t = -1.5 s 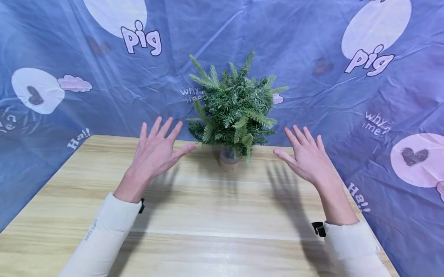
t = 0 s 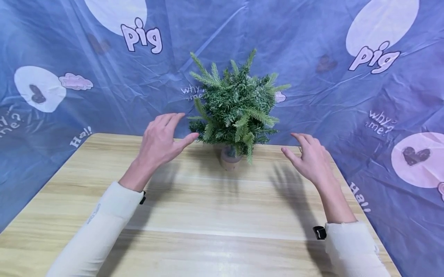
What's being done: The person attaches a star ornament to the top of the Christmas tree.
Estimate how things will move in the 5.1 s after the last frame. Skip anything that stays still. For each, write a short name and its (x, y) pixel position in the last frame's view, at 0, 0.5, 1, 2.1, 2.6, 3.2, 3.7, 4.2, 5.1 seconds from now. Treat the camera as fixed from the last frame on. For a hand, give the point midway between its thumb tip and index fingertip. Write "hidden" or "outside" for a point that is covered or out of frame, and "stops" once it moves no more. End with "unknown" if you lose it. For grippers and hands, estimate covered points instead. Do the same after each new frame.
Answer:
left hand: (194, 124) (197, 117) (198, 108) (216, 99) (222, 97) (234, 94) (241, 90) (242, 91) (242, 97)
right hand: (293, 141) (300, 147) (305, 149) (308, 148) (310, 149) (315, 152) (319, 154) (321, 158) (324, 161)

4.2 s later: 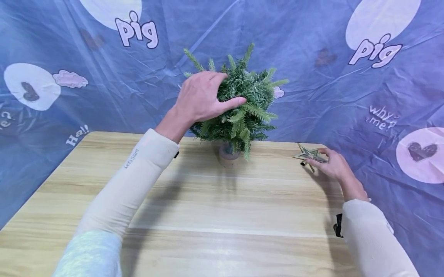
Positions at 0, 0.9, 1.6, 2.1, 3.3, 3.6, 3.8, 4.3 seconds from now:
gold star tree topper: (309, 155) (310, 155) (310, 157) (309, 157) (308, 151) (308, 148) (305, 146) (304, 143)

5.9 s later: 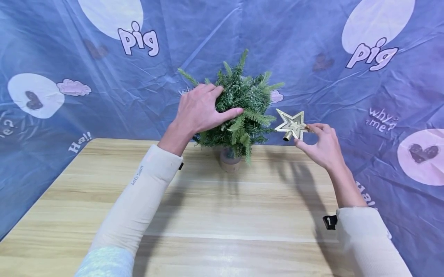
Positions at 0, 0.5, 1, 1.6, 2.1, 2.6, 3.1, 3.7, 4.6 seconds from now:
gold star tree topper: (293, 125) (294, 113) (292, 103) (290, 89) (288, 81) (283, 73) (281, 64) (274, 59) (268, 56)
right hand: (309, 132) (310, 120) (308, 110) (305, 97) (302, 90) (297, 81) (294, 72) (287, 67) (282, 62)

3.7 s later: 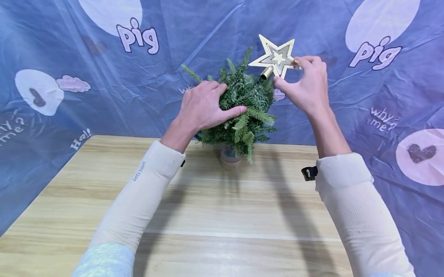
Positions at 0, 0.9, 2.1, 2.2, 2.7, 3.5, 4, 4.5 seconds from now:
gold star tree topper: (277, 58) (271, 54) (262, 45) (261, 45) (255, 48) (256, 50) (254, 53) (251, 53)
right hand: (290, 66) (285, 61) (274, 53) (274, 54) (269, 57) (267, 61) (265, 67) (264, 67)

